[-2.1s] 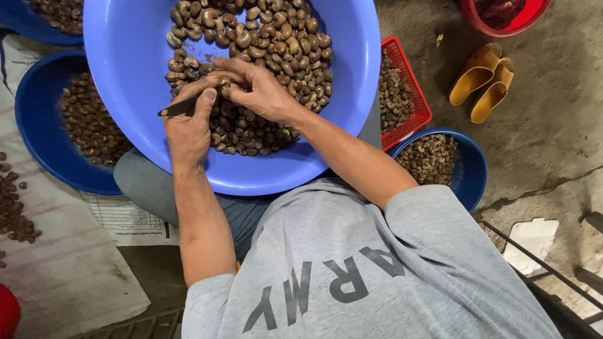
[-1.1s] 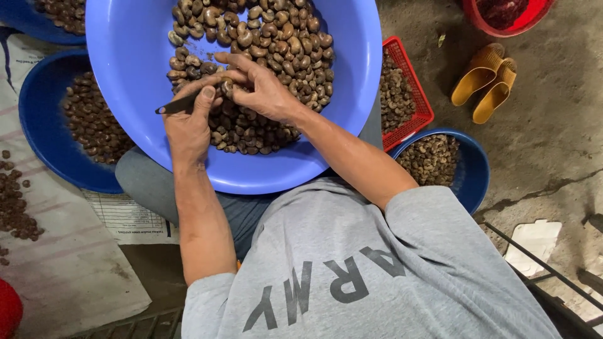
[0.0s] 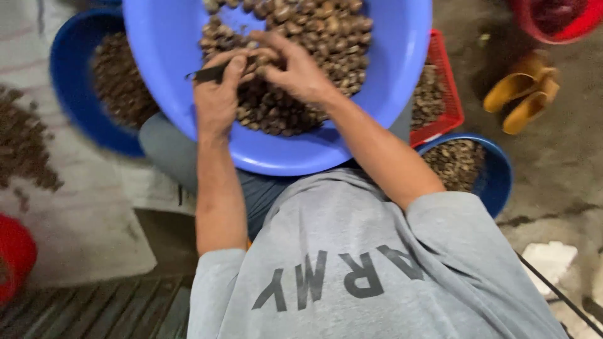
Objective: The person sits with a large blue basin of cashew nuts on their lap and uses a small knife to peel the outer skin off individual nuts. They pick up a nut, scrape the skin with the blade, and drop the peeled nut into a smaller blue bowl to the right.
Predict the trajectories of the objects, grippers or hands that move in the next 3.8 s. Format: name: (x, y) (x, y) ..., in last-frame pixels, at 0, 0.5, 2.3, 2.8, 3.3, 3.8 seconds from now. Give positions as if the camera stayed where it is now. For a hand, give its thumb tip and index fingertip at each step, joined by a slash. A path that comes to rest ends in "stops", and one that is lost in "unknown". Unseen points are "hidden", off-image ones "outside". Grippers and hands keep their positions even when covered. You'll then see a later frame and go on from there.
brown cashew nut: hidden hidden hidden (283, 32) (258, 57) (261, 59)
left hand: (240, 62)/(244, 52) (242, 67)/(245, 56) (224, 63)/(227, 52) (232, 58)/(235, 47) (234, 58)/(238, 49) (239, 61)/(239, 50)
right hand: (269, 75)/(253, 36) (258, 66)/(248, 41) unknown

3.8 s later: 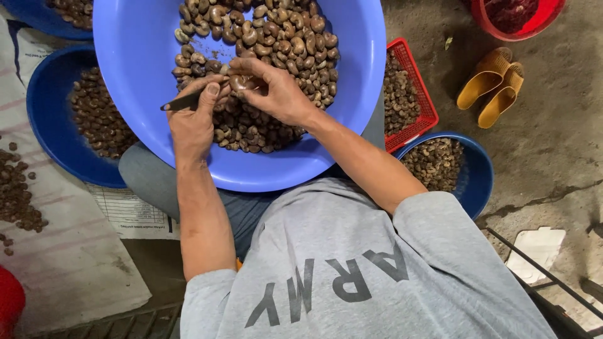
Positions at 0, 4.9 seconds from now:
small black knife: (188, 100) (205, 108)
left hand: (218, 87)/(217, 76) (213, 105)/(208, 95)

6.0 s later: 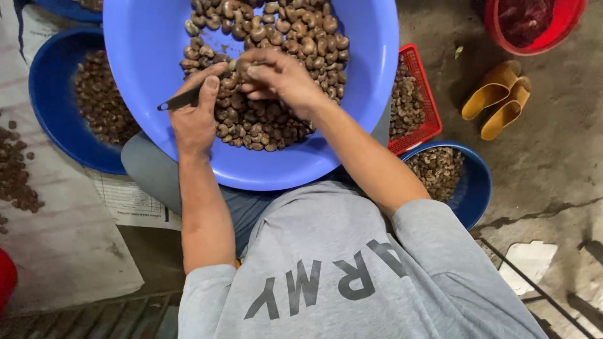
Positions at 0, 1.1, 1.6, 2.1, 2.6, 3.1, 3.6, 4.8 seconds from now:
brown cashew nut: (244, 69) (235, 80) (234, 79) (236, 77) (239, 75) (240, 72) (240, 71) (238, 77)
right hand: (251, 72)/(241, 58) (237, 90)/(234, 66) (235, 90)/(237, 72) (235, 92)/(240, 72) (240, 89)/(239, 61) (239, 83)/(235, 63) (239, 83)/(236, 63) (239, 90)/(238, 67)

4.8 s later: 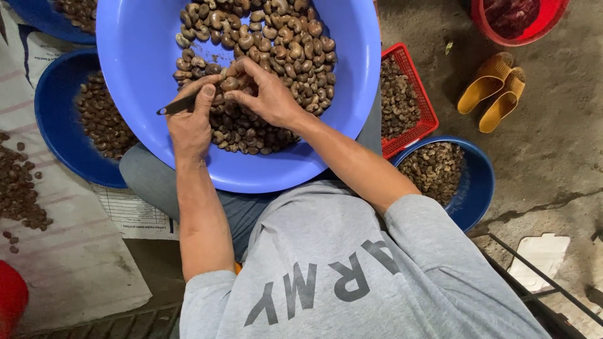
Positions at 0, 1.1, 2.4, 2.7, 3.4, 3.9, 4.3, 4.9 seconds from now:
small black knife: (186, 102) (186, 103) (187, 103) (176, 103) (188, 107) (184, 104) (153, 110) (162, 105)
left hand: (213, 89)/(213, 78) (215, 89)/(217, 79) (212, 89)/(212, 78) (197, 85)/(197, 76) (203, 92)/(207, 105) (199, 92)/(202, 86) (167, 94)/(159, 81) (177, 92)/(170, 78)
right hand: (231, 97)/(229, 75) (231, 99)/(230, 74) (232, 89)/(229, 78) (249, 81)/(244, 64) (435, 159)/(442, 161) (406, 70)/(417, 54) unknown

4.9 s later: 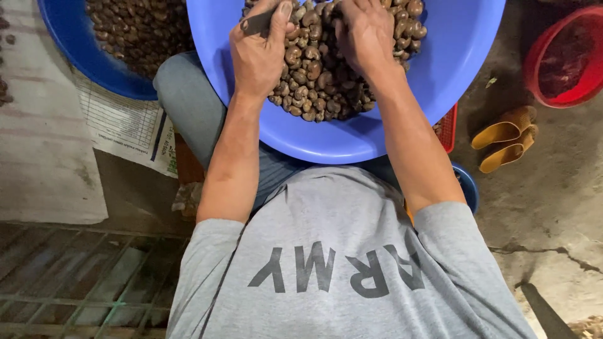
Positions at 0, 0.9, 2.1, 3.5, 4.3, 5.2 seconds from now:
small black knife: (261, 21) (285, 34) (294, 33) (289, 32) (283, 24) (290, 33)
left hand: (287, 13)/outside (322, 33)/(328, 20) (333, 27)/(333, 25) (326, 31)/(330, 21) (322, 22)/(325, 10) (323, 24)/(330, 18)
right hand: (342, 22)/(336, 1) (326, 39)/outside (328, 40)/(335, 4) (319, 47)/(336, 16) (323, 45)/(336, 8) (339, 33)/(330, 5)

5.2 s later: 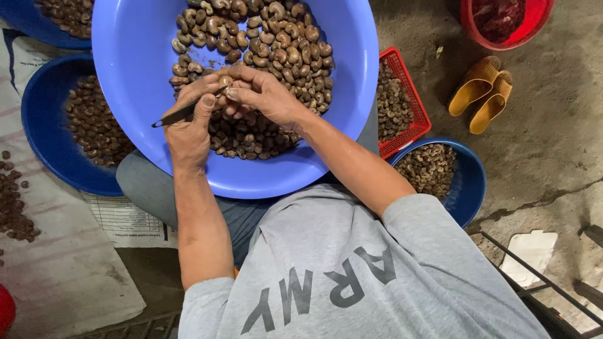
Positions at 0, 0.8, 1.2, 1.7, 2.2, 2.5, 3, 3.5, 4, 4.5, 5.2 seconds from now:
small black knife: (184, 112) (183, 114) (180, 113) (179, 110) (169, 109) (179, 111) (185, 107) (184, 109) (189, 107) (178, 113) (184, 108)
brown cashew nut: hidden hidden hidden hidden hidden hidden hidden hidden hidden (241, 68) (226, 89)
left hand: (208, 94)/(214, 86) (210, 95)/(216, 86) (207, 94)/(214, 85) (206, 93)/(210, 82) (189, 93)/(189, 79) (194, 98)/(203, 100) (202, 94)/(201, 84) (200, 96)/(197, 86) (204, 96)/(202, 87) (202, 98)/(202, 85) (216, 95)/(217, 86)
right hand: (231, 92)/(218, 73) (233, 90)/(219, 76) (232, 90)/(219, 75) (236, 89)/(222, 73) (420, 88)/(427, 77) (430, 166)/(435, 163) (424, 128)/(444, 114) (285, 63)/(274, 48) (290, 60)/(279, 48) (251, 76)/(239, 58) (231, 98)/(226, 78)

